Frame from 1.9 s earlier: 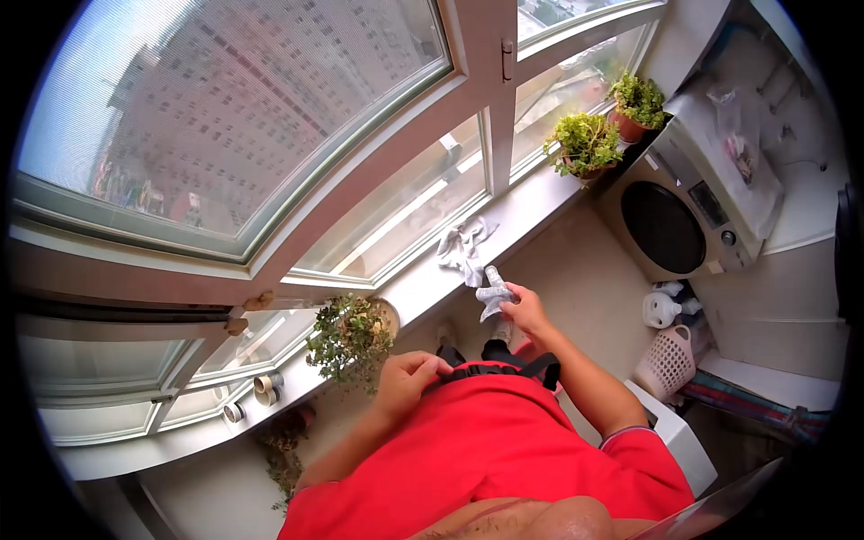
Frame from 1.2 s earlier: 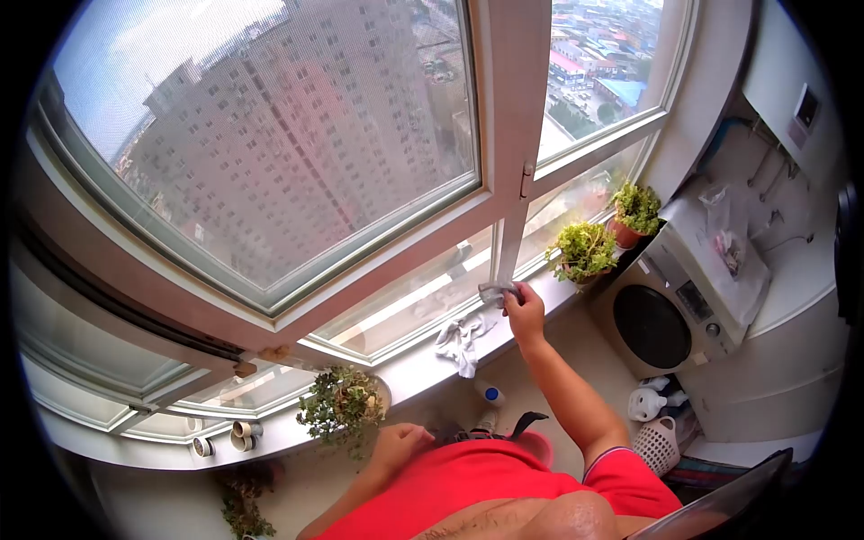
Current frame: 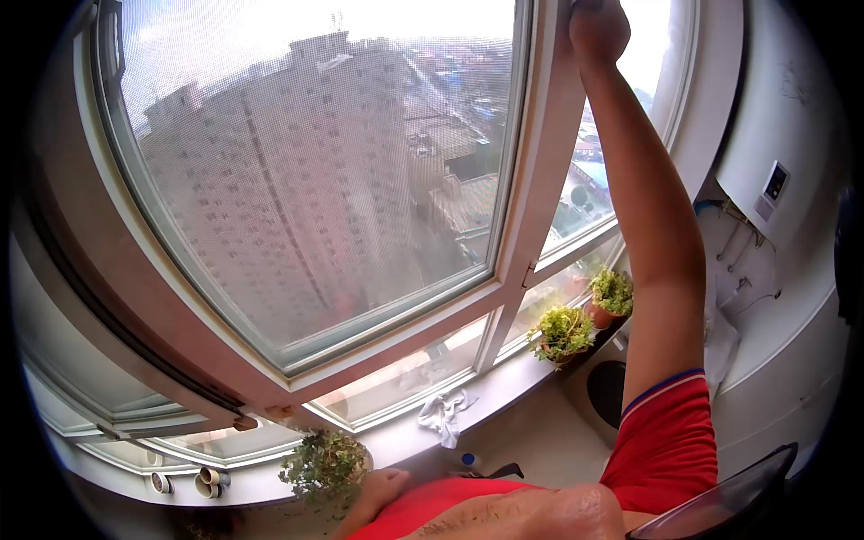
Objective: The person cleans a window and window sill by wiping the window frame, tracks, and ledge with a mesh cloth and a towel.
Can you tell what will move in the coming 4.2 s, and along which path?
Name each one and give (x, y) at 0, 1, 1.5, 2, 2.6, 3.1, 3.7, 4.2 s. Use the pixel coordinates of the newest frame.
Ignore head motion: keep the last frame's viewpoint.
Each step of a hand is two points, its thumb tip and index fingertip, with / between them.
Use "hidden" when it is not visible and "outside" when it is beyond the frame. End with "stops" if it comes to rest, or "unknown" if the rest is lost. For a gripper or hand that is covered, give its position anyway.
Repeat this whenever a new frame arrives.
gray mesh cloth: (583, 4) (562, 6) (569, 30) (575, 56) outside (575, 109) (536, 249) (587, 106)
left hand: (407, 474)/(405, 479) (431, 460)/(427, 466) (419, 455)/(417, 459) (419, 455)/(417, 460) (417, 452)/(418, 457) (418, 451)/(419, 456) (451, 448)/(441, 459) (451, 449)/(445, 459)
right hand: outside (555, 2)/outside outside (526, 99)/(573, 62) outside outside (521, 287)/(534, 256) (576, 120)/(582, 102)

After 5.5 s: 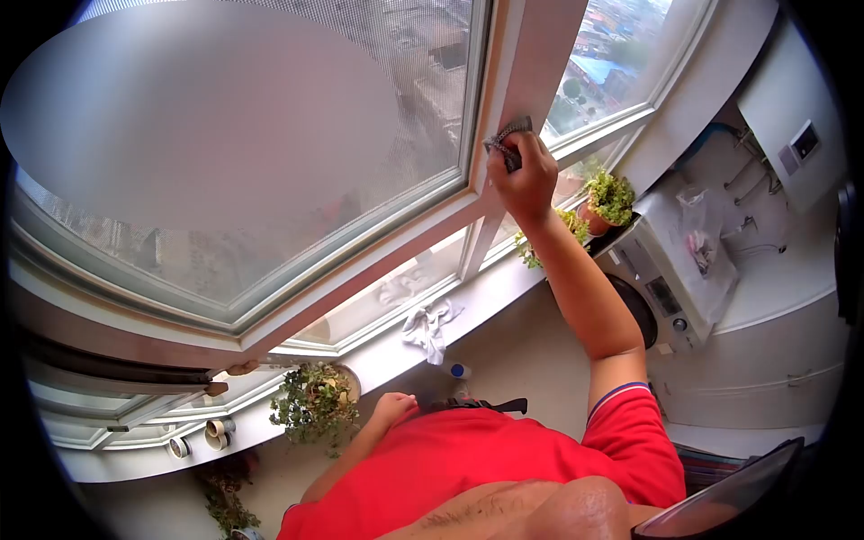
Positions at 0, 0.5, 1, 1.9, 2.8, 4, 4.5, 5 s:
gray mesh cloth: (509, 140) (518, 101) (506, 125) (503, 149) (368, 257) (254, 330) (252, 325) (294, 297)
left hand: (412, 395)/(413, 404) (381, 396)/(383, 407) (372, 407)/(374, 415) (376, 409)/(378, 415) (383, 408)/(382, 417) (330, 397)/(335, 401) (258, 358)/(268, 356) (252, 348)/(261, 347)
right hand: (499, 148)/(507, 145) (501, 102)/(514, 104) (502, 114)/(510, 122) (491, 144)/(503, 146) (365, 275)/(363, 262) (256, 352)/(245, 336) (260, 346)/(245, 330) (297, 321)/(287, 303)

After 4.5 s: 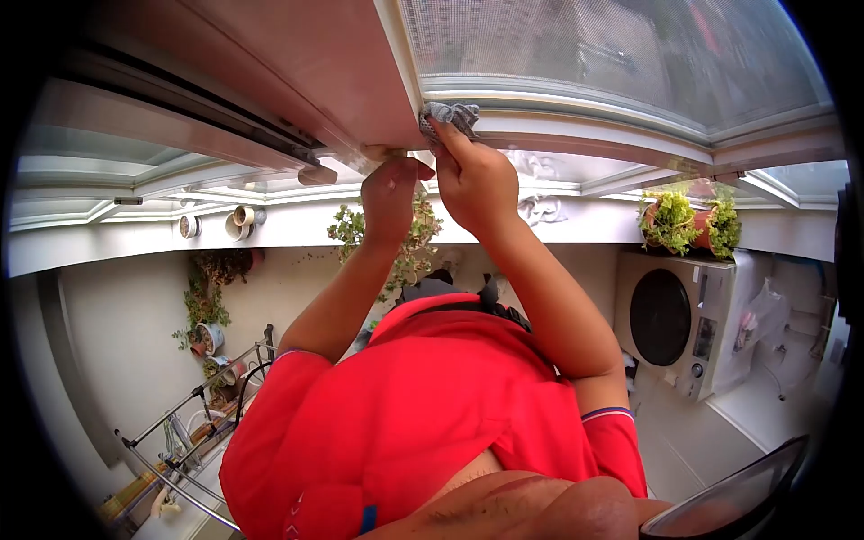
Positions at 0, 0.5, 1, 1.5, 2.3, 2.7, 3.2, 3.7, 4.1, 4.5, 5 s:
gray mesh cloth: (450, 120) (533, 122) (561, 254) (554, 266) (532, 371) (516, 349) (512, 358) (523, 358) (524, 372) (516, 384) (530, 365)
left hand: (411, 163)/(422, 166) (407, 147)/(415, 150) (410, 153)/(414, 151) (416, 168)/(421, 161) (496, 249)/(498, 251) (498, 262)/(497, 263) (497, 274)/(492, 273) (514, 293)/(508, 290) (528, 313)/(520, 310) (538, 332)/(530, 329) (520, 310)/(512, 305)
right hand: (443, 151)/(434, 121) (516, 149)/(519, 123) (565, 261)/(566, 251) (556, 273)/(561, 267) (534, 374)/(531, 373) (520, 354)/(517, 352) (516, 363)/(512, 361) (526, 364)/(521, 363) (528, 377)/(524, 375) (519, 390)/(515, 388) (536, 370)/(536, 366)

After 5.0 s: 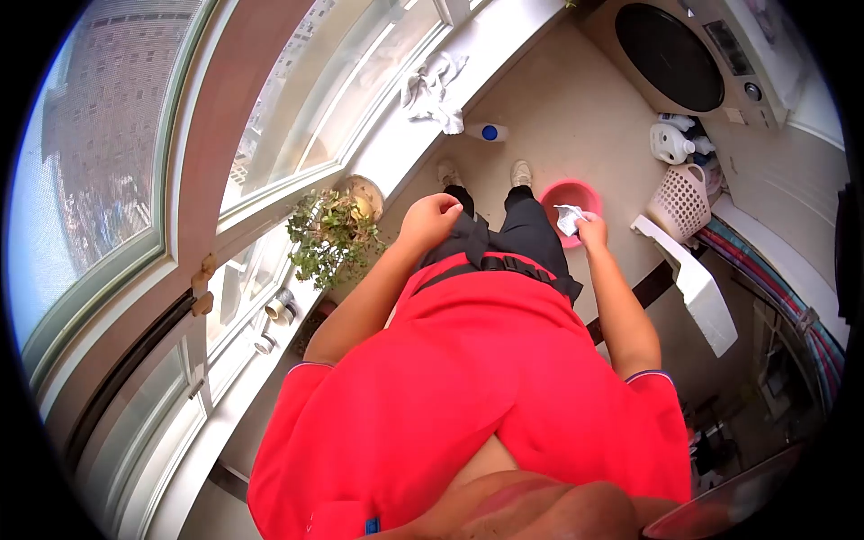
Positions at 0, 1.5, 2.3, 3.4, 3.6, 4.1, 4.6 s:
gray mesh cloth: (568, 219) (417, 66) (372, 127) (380, 125) (389, 108) (390, 109) (384, 119)
left hand: (458, 207)/(453, 205) (404, 151)/(404, 154) (411, 156)/(408, 163) stops
right hand: (577, 219)/(576, 214) (413, 65)/(412, 57) (377, 125)/(379, 127) (382, 117)/(383, 117) (390, 105)/(392, 107) (391, 106)/(393, 107) (384, 115)/(388, 115)

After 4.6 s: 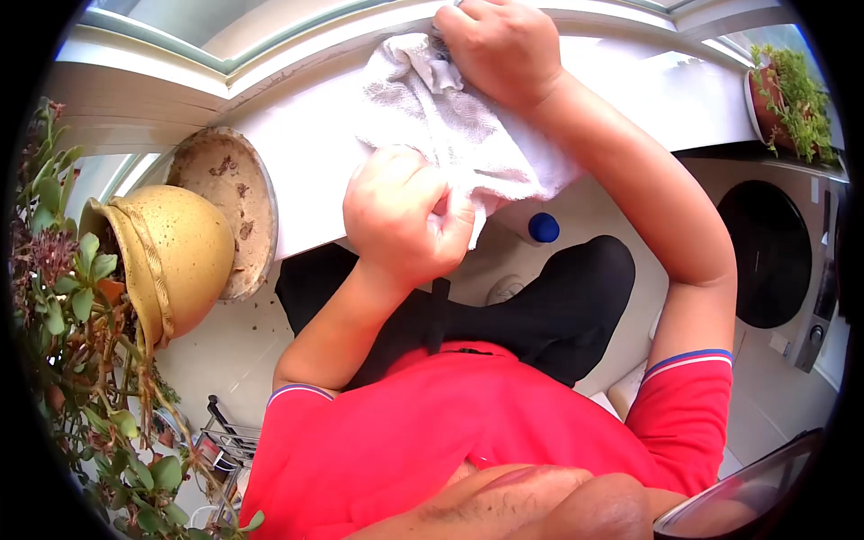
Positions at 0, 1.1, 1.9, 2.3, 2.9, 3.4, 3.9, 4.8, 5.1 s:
gray mesh cloth: (441, 40) (525, 32) (509, 28) (622, 34) (566, 21) (599, 26) (612, 19) (581, 17) (600, 21)
right hand: (454, 29)/(462, 37) (520, 16)/(536, 23) (515, 22)/(537, 23) (617, 25)/(632, 29) (571, 8)/(589, 16) (602, 11)/(609, 12) (624, 5)/(630, 15) (596, 7)/(603, 16) (607, 5)/(616, 20)

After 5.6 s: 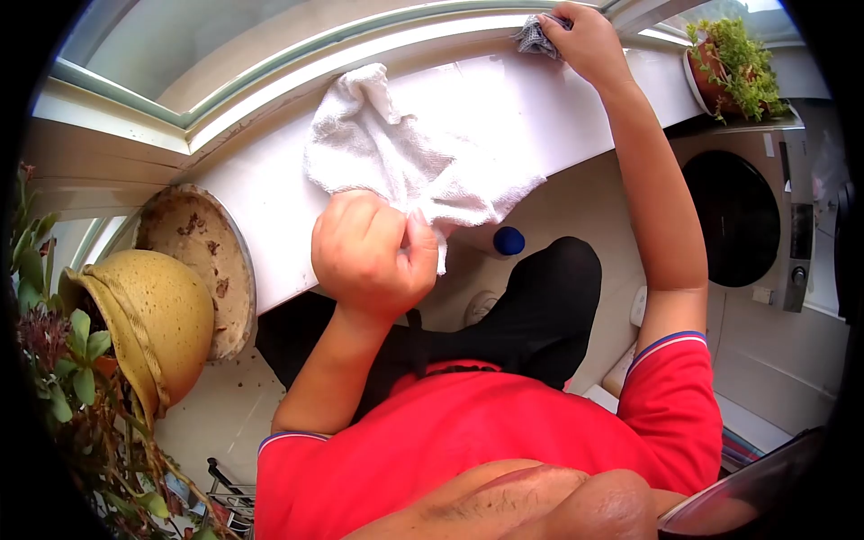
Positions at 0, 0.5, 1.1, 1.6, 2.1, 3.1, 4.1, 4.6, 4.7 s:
gray mesh cloth: (539, 36) (605, 41) (589, 30) (595, 33) (599, 25) (597, 27) (595, 31) (581, 33) (578, 33)
right hand: (537, 16)/(549, 21) (614, 26)/(620, 30) (589, 24)/(588, 15) (600, 28)/(599, 18) (602, 22)/(604, 5) (595, 19)/(596, 18) (595, 18)/(596, 10) (580, 22)/(579, 20) (578, 21)/(580, 20)

